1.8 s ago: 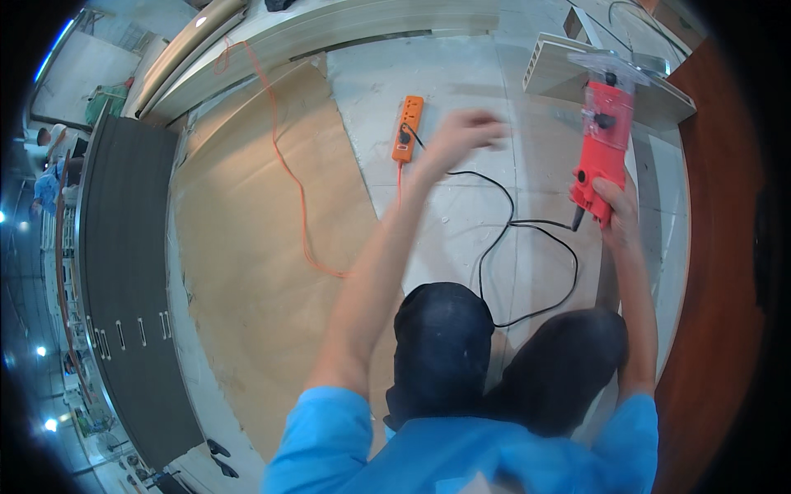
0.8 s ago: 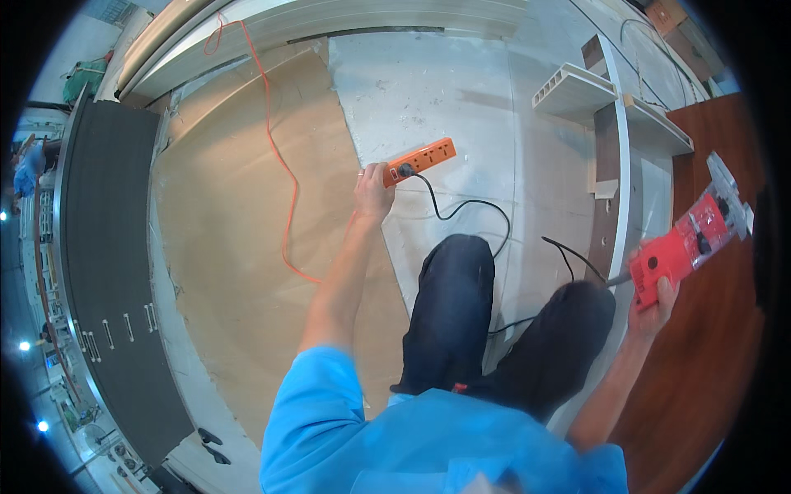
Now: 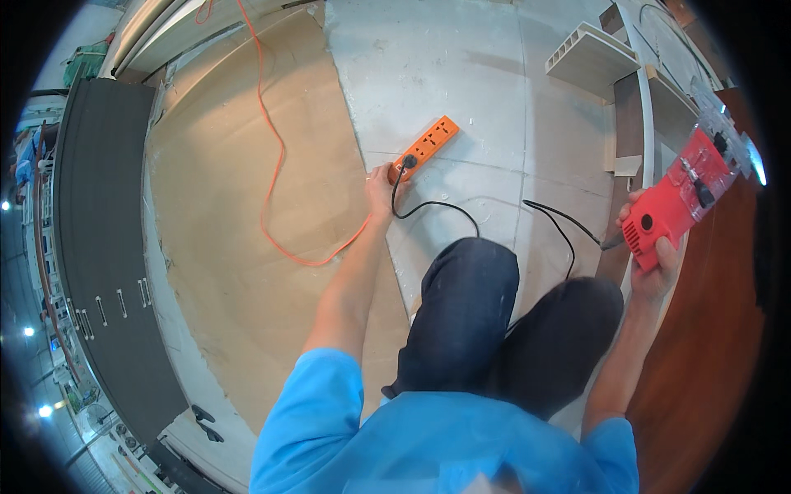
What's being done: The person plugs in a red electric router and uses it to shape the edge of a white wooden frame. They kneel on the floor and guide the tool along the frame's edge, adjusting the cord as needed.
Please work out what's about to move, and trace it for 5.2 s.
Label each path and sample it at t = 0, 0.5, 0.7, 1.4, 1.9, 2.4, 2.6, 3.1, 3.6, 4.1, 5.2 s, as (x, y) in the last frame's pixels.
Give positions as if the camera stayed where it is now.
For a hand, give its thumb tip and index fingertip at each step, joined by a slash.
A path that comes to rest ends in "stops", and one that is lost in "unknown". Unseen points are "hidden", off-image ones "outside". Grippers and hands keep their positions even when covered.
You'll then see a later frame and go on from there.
red electric router: (681, 198) (692, 237) (680, 202) (668, 243) (671, 248) (673, 244) (672, 243) (688, 284) (689, 293) (697, 313) (722, 309)
black router power cord: (544, 209) (571, 234) (603, 259) (609, 304) (509, 347) (610, 316) (604, 346) (632, 381) (630, 396) (630, 417) (637, 413)
left hand: (406, 178)/(392, 163) (366, 153)/(364, 153) (387, 152)/(385, 148) (677, 276)/(678, 247) (673, 287)/(680, 253) (693, 237)/(684, 236) (695, 211)/(684, 226) (700, 249)/(695, 275) (703, 258)/(696, 281) (713, 277)/(709, 293) (702, 338)/(690, 314)
right hand: (664, 240)/(652, 186) (665, 273)/(668, 226) (655, 252)/(659, 209) (634, 290)/(652, 247) (626, 297)/(652, 262) (661, 294)/(674, 265) (656, 286)/(697, 270) (654, 319)/(707, 292) (665, 312)/(709, 295) (685, 298)/(721, 291) (707, 300)/(729, 275)

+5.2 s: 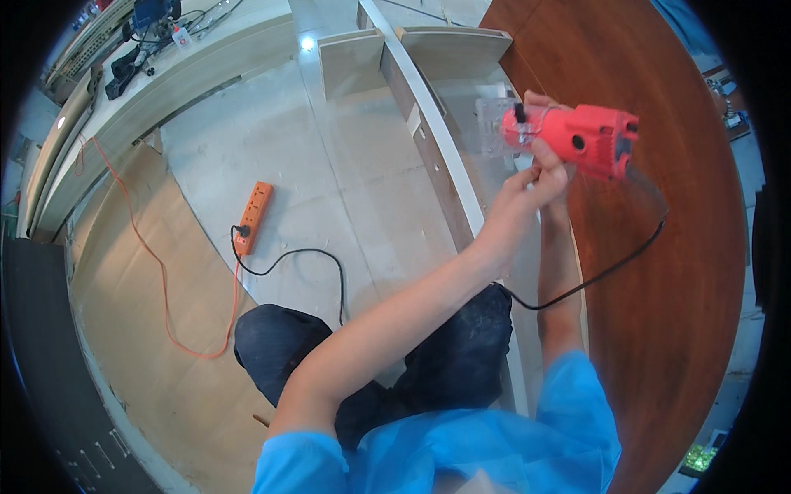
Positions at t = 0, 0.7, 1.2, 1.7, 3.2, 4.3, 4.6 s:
red electric router: (562, 132) (498, 115) (479, 136) (483, 122) (481, 107) (482, 112) (481, 113)
black router power cord: (556, 300) (508, 254) (496, 233) (501, 228) (494, 231) (491, 259) (491, 258)
left hand: (552, 172)/(543, 174) (477, 246)/(458, 254) (479, 234)/(457, 242) stops
right hand: (533, 141)/(544, 103) (504, 98)/(510, 85) (506, 78)/(502, 77) (501, 83)/(495, 82) (474, 92)/(475, 83) (465, 121)/(471, 104) (463, 123)/(470, 104)

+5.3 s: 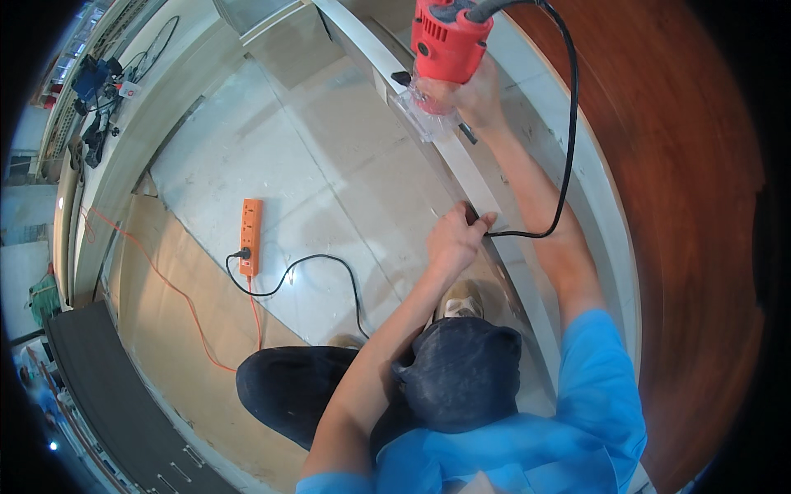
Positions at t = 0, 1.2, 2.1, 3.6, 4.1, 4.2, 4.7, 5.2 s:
red electric router: (445, 59) (442, 64) (398, 15) (162, 159) (172, 150) stops
black router power cord: (517, 233) (513, 234) (492, 203) (364, 139) (377, 106) (381, 112) (375, 115) (383, 121)
left hand: (492, 214)/(469, 225) (492, 215)/(468, 228) (340, 26)/(313, 26) (138, 127)/(137, 97) (143, 120)/(151, 101) (144, 123)/(148, 105) stops
right hand: (422, 84)/(429, 51) (419, 85)/(427, 53) (369, 42)/(379, 4) (233, 91)/(244, 85) (271, 65)/(289, 52) (265, 65)/(289, 55) (253, 37)/(284, 74) (271, 61)/(284, 88)

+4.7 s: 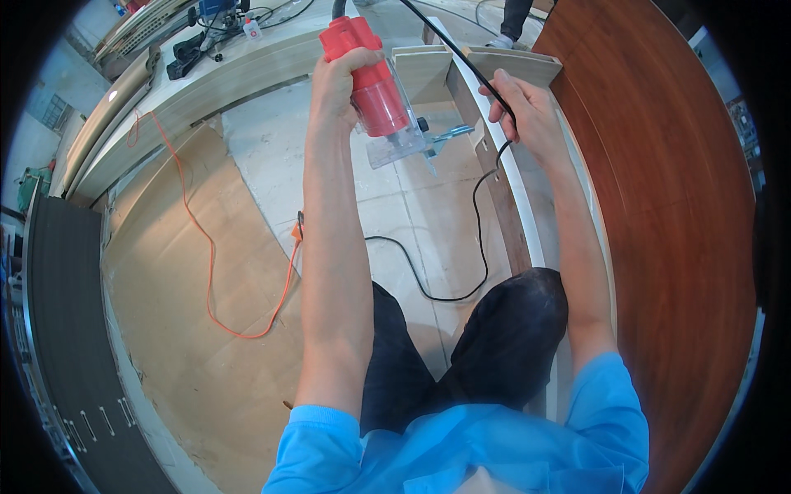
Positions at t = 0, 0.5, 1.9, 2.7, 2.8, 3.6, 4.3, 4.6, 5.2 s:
red electric router: (370, 84) (371, 85) (406, 50) (441, 67) (443, 64) (385, 68) (317, 91) (320, 94) (315, 98)
black router power cord: (507, 143) (505, 150) (526, 156) (532, 183) (532, 183) (508, 147) (339, 247) (311, 254) (314, 253)
left hand: (377, 56)/(369, 42) (375, 58)/(368, 42) (438, 79)/(400, 21) (466, 103)/(438, 35) (468, 103)/(440, 34) (404, 63)/(375, 18) (283, 66)/(285, 65) (280, 76)/(292, 76) (278, 78)/(285, 83)
right hand: (502, 73)/(483, 96) (490, 86)/(476, 102) (500, 34)/(470, 38) (461, 12)/(455, 19) (461, 11)/(454, 18) (502, 20)/(460, 51) (351, 285)/(331, 238) (346, 294)/(323, 245) (347, 288)/(327, 246)

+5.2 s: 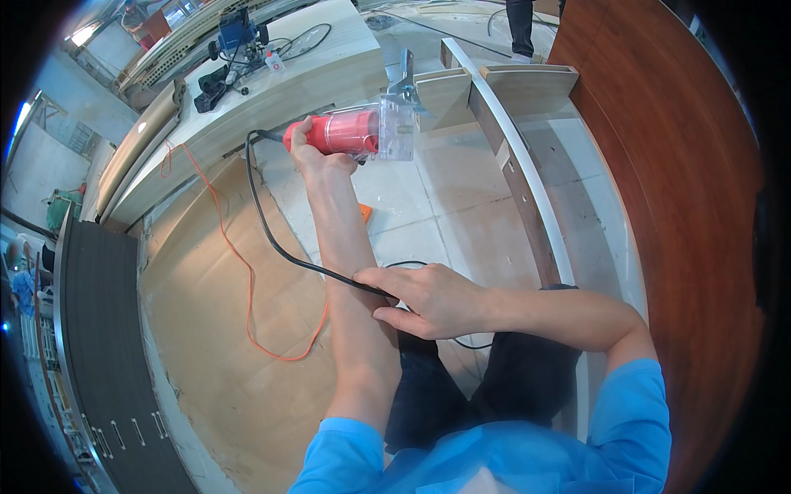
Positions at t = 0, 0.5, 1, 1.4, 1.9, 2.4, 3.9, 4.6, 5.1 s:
red electric router: (344, 133) (341, 126) (347, 115) (343, 112) (341, 109) (352, 106) (359, 119) (353, 116) (343, 133)
black router power cord: (352, 283) (346, 282) (347, 291) (350, 294) (360, 296) (381, 279) (389, 259) (382, 259) (337, 255)
left hand: (307, 116)/(314, 120) (314, 103)/(308, 99) (320, 100)/(316, 80) (322, 110)/(318, 75) (325, 118)/(320, 67) (348, 115)/(337, 63) (360, 98)/(344, 74) (339, 97)/(328, 72) (308, 115)/(314, 100)
right hand: (384, 317)/(364, 279) (386, 318)/(367, 283) (385, 318)/(368, 285) (385, 319)/(372, 285) (385, 320)/(373, 287) (387, 319)/(374, 281) (384, 310)/(375, 267) (381, 308)/(372, 259) (375, 305)/(364, 261)

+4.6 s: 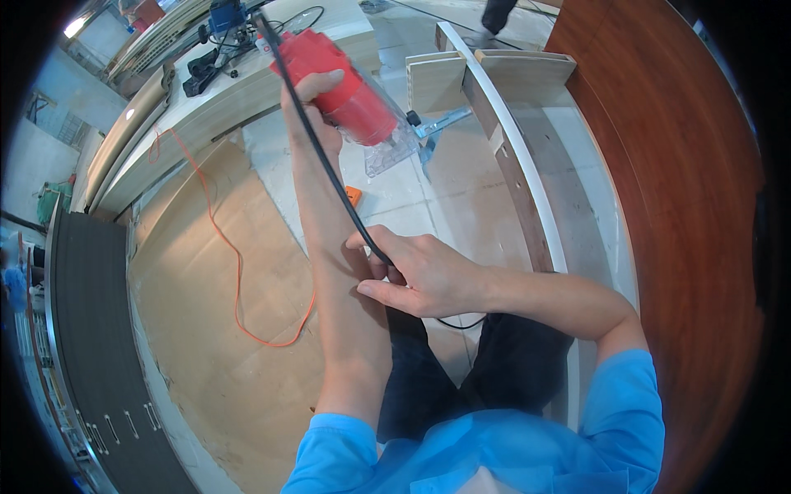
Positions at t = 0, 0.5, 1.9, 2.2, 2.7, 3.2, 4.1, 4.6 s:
red electric router: (344, 94) (333, 113) (342, 88) (341, 84) (337, 76) (341, 75) (331, 81) (327, 86)
black router power cord: (371, 242) (332, 238) (388, 231) (391, 239) (397, 250) (408, 262) (382, 254) (371, 260)
left hand: (329, 74)/(319, 50) (296, 93)/(303, 79) (320, 74)/(317, 40) (326, 75)/(319, 35) (329, 79)/(319, 28) (333, 82)/(324, 25) (313, 85)/(312, 32) (311, 95)/(311, 38)
right hand: (370, 293)/(361, 241) (364, 291)/(352, 244) (461, 133)/(452, 136) (463, 134)/(454, 136) (460, 135)/(451, 136) (457, 134)/(447, 124) (454, 136)/(447, 139) (449, 139)/(442, 141)

